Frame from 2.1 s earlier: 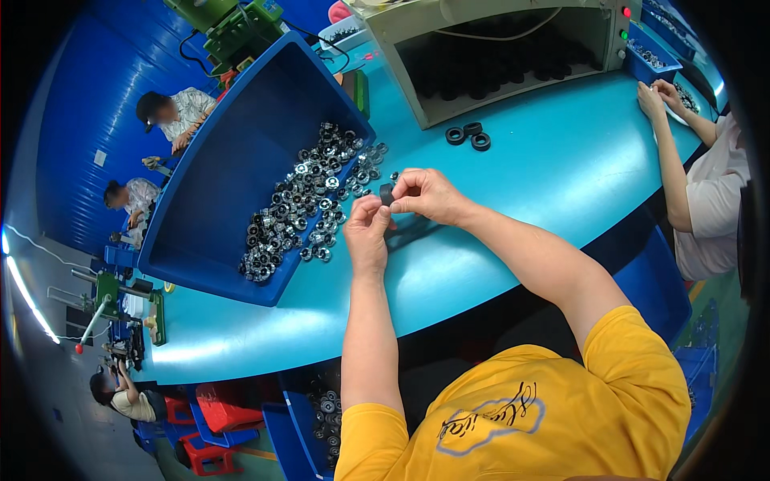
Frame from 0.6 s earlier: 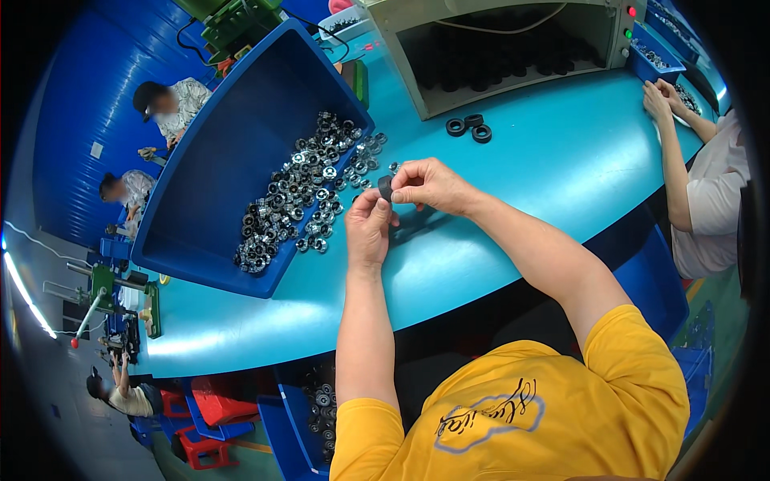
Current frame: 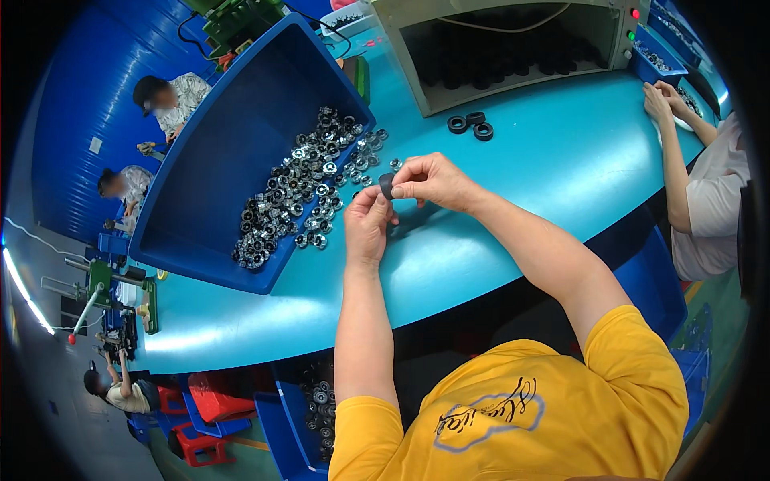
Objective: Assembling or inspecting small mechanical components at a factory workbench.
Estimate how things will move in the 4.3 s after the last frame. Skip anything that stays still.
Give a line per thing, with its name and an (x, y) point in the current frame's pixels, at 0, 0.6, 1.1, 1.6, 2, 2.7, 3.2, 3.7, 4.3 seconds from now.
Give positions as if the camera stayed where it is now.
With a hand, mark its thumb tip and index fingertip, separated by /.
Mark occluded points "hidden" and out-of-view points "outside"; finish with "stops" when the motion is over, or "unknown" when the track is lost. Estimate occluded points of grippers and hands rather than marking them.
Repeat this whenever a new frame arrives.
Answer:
left hand: (382, 192)/(389, 189) (384, 192)/(389, 186) (385, 196)/(392, 190) (389, 193)/(389, 187) (385, 193)/(389, 190) (371, 185)/(391, 176) (367, 185)/(388, 178) (373, 187)/(381, 188) (378, 188)/(383, 192)

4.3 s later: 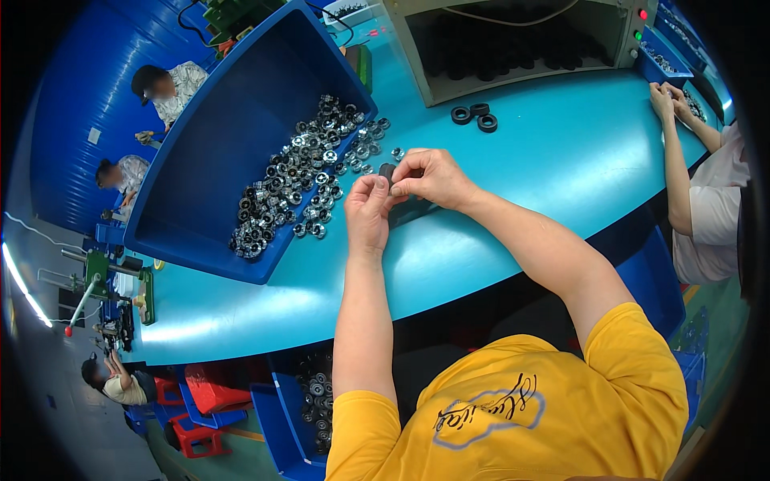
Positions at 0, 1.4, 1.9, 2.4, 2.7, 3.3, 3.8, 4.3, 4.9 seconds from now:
black rubber tire: (387, 174) (361, 176) (364, 175) (382, 175) (380, 176) (379, 176) (378, 177) (374, 184) (386, 178)
chrome wheel hub: (397, 153) (397, 153) (402, 157) (392, 173) (390, 172) (386, 174) (379, 180) (375, 186) (388, 178)
left hand: (380, 176)/(385, 181) (354, 177)/(360, 170) (354, 177)/(363, 172) (376, 179)/(380, 174) (369, 177)/(374, 167) (365, 176)/(379, 163) (383, 177)/(381, 163) (380, 179)/(377, 170) (401, 187)/(383, 158)
right hand: (395, 189)/(399, 185) (412, 154)/(406, 140) (402, 170)/(397, 149) (396, 186)/(388, 166) (394, 183)/(388, 164) (393, 186)/(392, 168) (390, 189)/(389, 170) (389, 197)/(381, 182) (393, 175)/(388, 171)

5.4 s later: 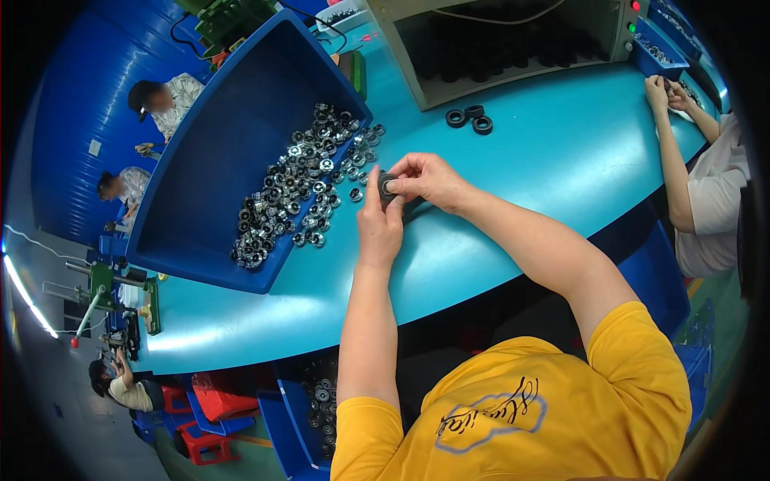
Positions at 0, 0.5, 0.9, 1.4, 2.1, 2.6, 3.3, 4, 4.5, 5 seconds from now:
black rubber tire: (389, 186) (384, 184) (392, 186) (381, 182) (311, 329) hidden hidden hidden hidden hidden
black rubber tire: (482, 125) (482, 125) (482, 125) (482, 125) (487, 123) (418, 162) (389, 178) stops
left hand: (398, 197)/(377, 167) (401, 196)/(381, 169) (401, 196)/(385, 171) (388, 188)/(379, 171) (301, 329)/(312, 326) (351, 289)/(342, 276) (392, 189)/(391, 186) (377, 186)/(387, 185) (391, 190)/(391, 185) (385, 188)/(386, 188)
right hand: (389, 186)/(390, 179) (386, 177)/(386, 181) (390, 182)/(391, 179) (396, 157)/(396, 166) (482, 135)/(486, 116) (418, 178)/(424, 166) (395, 175)/(398, 183) (391, 193)/(396, 188) (393, 183)/(395, 184) (392, 197)/(401, 186)

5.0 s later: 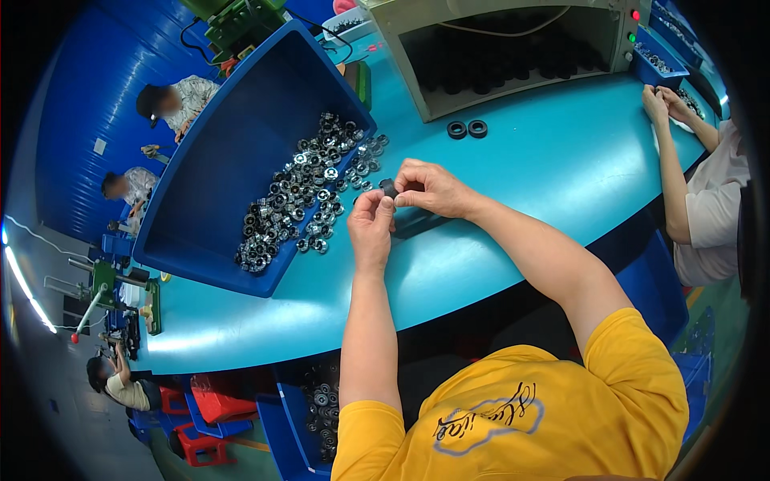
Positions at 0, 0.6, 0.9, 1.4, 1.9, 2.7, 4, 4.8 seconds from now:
black rubber tire: (389, 190) (386, 198) (388, 198) (348, 197) (339, 201) (376, 197) (377, 200) (392, 199)
left hand: (387, 197)/(389, 198) (371, 194)/(388, 196) (370, 192)/(388, 196) (334, 195)/(350, 190) (325, 198)/(340, 187) (362, 192)/(380, 179) (380, 199)/(378, 181) (403, 207)/(389, 179)
right hand: (395, 206)/(404, 196) (398, 214)/(401, 203) (398, 212)/(401, 203) (396, 196)/(396, 189) (384, 220)/(387, 205) (388, 205)/(380, 189) (390, 203)/(378, 187) (389, 199)/(391, 192)

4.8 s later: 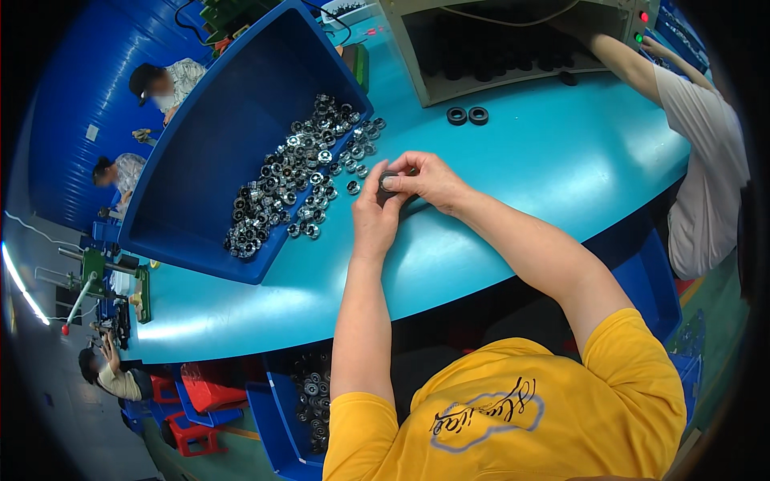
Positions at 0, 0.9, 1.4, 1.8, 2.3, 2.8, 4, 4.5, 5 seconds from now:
black rubber tire: (478, 115) (478, 115) (478, 115) (478, 115) (478, 115) (478, 115) (400, 153) (388, 173) (386, 170)
left hand: (400, 192)/(386, 163) (409, 190)/(392, 163) (402, 193)/(391, 166) (405, 191)/(390, 164) (380, 180)/(381, 168) (370, 178)/(378, 165) (367, 213)/(372, 204) (383, 179)/(389, 178) (379, 180)/(383, 176)
right hand: (386, 183)/(388, 176) (388, 183)/(392, 173) (389, 173)/(388, 174) (393, 169)/(385, 170) (388, 172)/(379, 167) (387, 174)/(384, 172) (408, 169)/(414, 160) (395, 185)/(401, 185) (392, 177)/(395, 180)

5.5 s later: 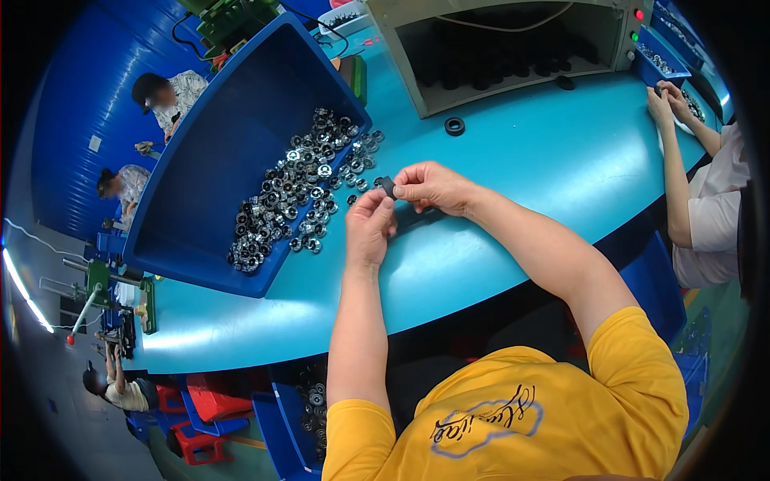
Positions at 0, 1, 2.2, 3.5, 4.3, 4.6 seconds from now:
black rubber tire: (387, 186) (385, 188) (396, 185) (364, 192) (373, 190) (371, 194)
chrome wheel hub: (380, 182) (380, 182) (380, 182) (392, 181) (377, 192) (373, 196)
left hand: (386, 198)/(388, 196) (383, 193)/(393, 196) (376, 194)/(379, 188) (348, 191)/(357, 187) (373, 189)/(382, 176) (373, 192)/(375, 185)
right hand: (393, 195)/(395, 196) (389, 198)/(395, 200) (394, 203)/(403, 192) (392, 179)/(389, 181) (380, 188)/(376, 176) (379, 199)/(375, 191)

